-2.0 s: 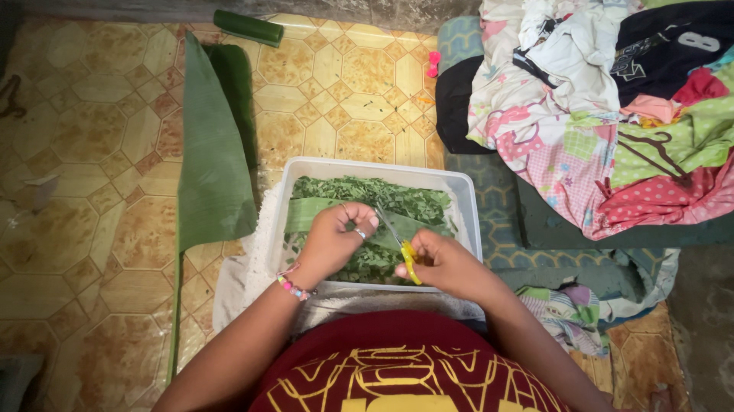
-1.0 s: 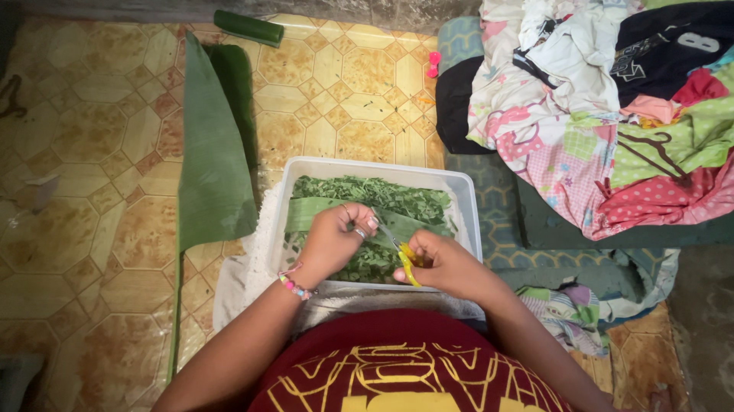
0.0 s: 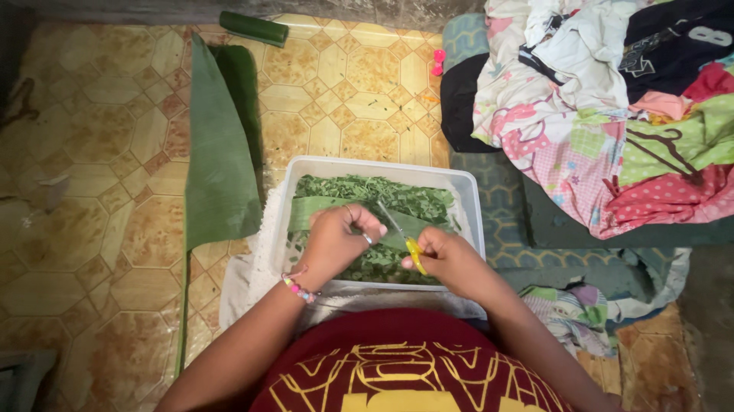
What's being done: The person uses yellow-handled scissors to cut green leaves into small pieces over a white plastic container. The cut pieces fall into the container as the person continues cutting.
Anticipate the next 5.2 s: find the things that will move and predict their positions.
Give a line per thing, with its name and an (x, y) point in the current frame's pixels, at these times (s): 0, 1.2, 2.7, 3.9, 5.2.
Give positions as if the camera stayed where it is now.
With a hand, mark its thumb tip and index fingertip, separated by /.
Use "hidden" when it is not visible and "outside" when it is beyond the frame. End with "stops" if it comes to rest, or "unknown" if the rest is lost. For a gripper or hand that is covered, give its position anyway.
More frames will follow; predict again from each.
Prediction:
yellow-handled scissors: (409, 241) (409, 236) (396, 253) (396, 253) (415, 235)
wide banana leaf strip: (391, 224) (360, 219) (400, 200) (399, 197) (407, 197)
left hand: (380, 231)/(373, 230) (303, 216)/(315, 204) (346, 213)/(345, 205) (352, 228)/(347, 219) (392, 260)/(399, 256)
right hand: (405, 264)/(426, 259) (403, 258)/(421, 256) (393, 280)/(406, 271) (394, 275)/(417, 269) (407, 257)/(414, 250)

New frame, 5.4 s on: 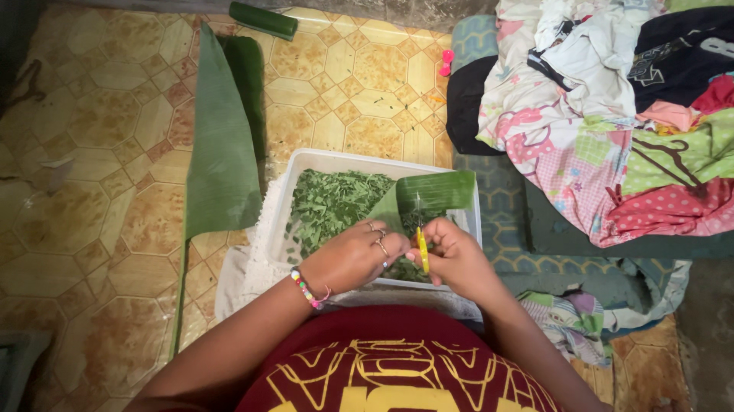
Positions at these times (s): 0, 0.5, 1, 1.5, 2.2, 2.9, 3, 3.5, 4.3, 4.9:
yellow-handled scissors: (420, 233) (419, 239) (418, 238) (418, 237) (420, 240) (410, 255) (410, 254) (413, 251) (414, 237) (410, 238)
wide banana leaf strip: (408, 192) (413, 191) (346, 214) (252, 184) (24, 221) (391, 177) (378, 207) (388, 197) stops
narrow banana leaf strip: hidden hidden (390, 231) (382, 225) (391, 243) (367, 225) (363, 235) (386, 260) (384, 197) (388, 212)
left hand: (395, 255)/(397, 252) (403, 254)/(397, 250) (295, 180)/(274, 164) (127, 143)/(83, 134) (124, 127)/(85, 129) (325, 155)/(312, 140) (327, 162)/(321, 147) (375, 252)/(390, 233) (375, 203)/(379, 209) (383, 216)/(385, 223)
right hand: (410, 254)/(420, 246) (412, 258)/(423, 251) (413, 255)/(424, 250) (413, 257)/(423, 250) (417, 258)/(425, 252) (410, 276)/(421, 266) (410, 275)/(422, 266) (410, 275)/(420, 264) (406, 261)/(415, 252) (403, 264)/(415, 253)

